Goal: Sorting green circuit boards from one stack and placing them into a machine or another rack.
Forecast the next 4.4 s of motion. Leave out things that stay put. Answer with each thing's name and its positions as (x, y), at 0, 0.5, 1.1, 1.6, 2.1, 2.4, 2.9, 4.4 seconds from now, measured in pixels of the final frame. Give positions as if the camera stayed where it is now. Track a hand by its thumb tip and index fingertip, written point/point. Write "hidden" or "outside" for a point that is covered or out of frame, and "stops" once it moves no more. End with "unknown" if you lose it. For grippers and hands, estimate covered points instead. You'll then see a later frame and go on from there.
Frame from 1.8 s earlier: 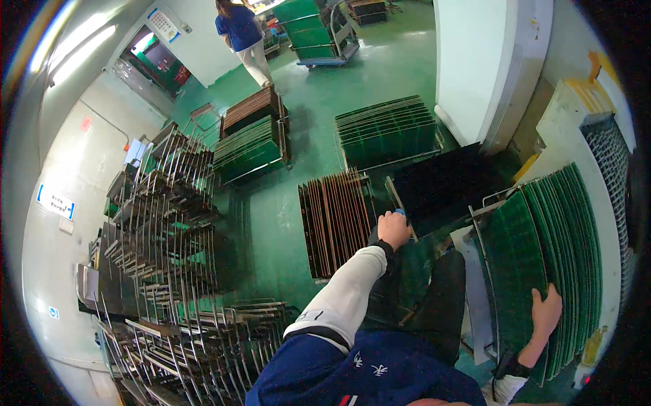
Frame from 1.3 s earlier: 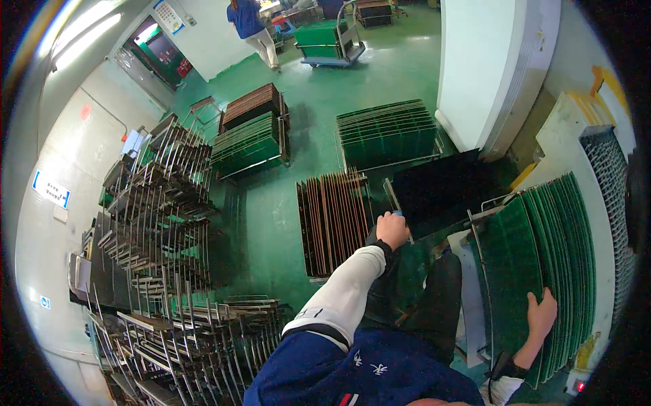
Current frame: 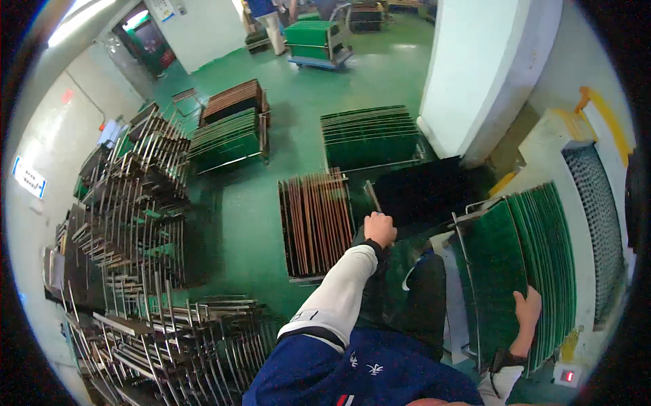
green circuit board: (493, 276) (541, 277) (618, 234) (610, 216) (604, 210) (605, 208) (611, 210) (611, 210)
green circuit board: hidden hidden (494, 282) (494, 282) (494, 282) (494, 282) (494, 282) (493, 269)
left hand: (393, 229)/(387, 226) (391, 230)/(381, 224) (386, 229)/(376, 225) (378, 231)/(368, 227) (383, 232)/(372, 227) (381, 233)/(371, 229) (390, 234)/(378, 229) (398, 230)/(387, 225)
right hand: (516, 296)/(526, 288) (571, 299)/(578, 294) unknown

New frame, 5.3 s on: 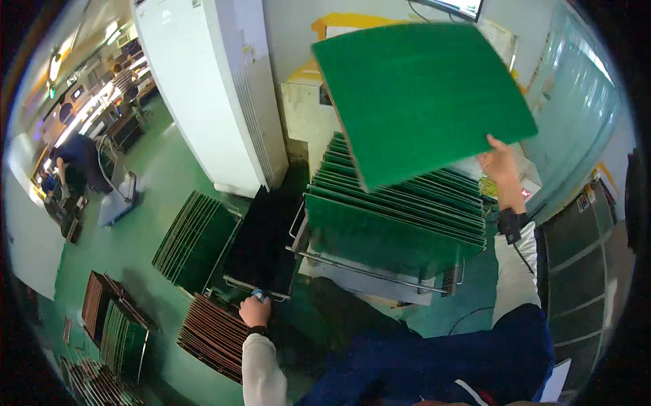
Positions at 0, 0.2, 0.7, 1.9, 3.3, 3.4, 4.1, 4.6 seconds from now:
green circuit board: (422, 99) (423, 112) (421, 115) (418, 109) (394, 125) stops
green circuit board: (387, 236) (387, 236) (387, 236) (387, 236) (387, 236) (387, 236) (365, 240) (367, 239)
right hand: (494, 132)/(487, 128) (461, 142)/(458, 143) (443, 144)/(441, 148) (442, 134)/(437, 138) (402, 245)/(399, 229) (402, 245)/(399, 230) (404, 232)/(407, 221) (402, 232)/(408, 217)

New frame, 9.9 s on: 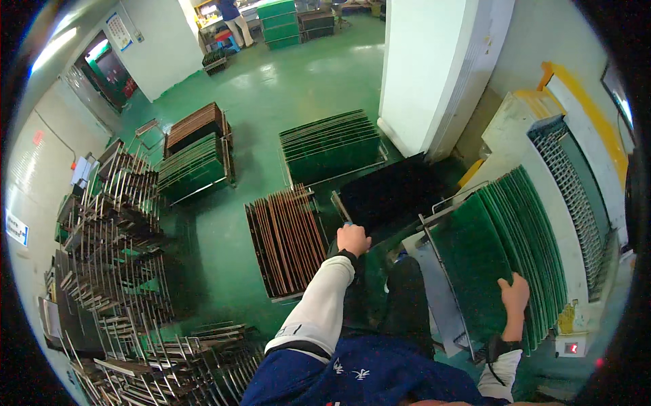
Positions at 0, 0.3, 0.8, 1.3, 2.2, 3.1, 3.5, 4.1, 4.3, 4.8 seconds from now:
green circuit board: (471, 264) (473, 267) (510, 258) (578, 222) (591, 222) (591, 215) (590, 206) (598, 194) stops
right hand: (501, 284)/(514, 276) (509, 285)/(518, 280) (553, 286)/(563, 275) (605, 287)/(604, 276) (566, 245)/(561, 243) (568, 227)/(560, 226) (570, 224)/(558, 220) (509, 278)/(517, 266) stops

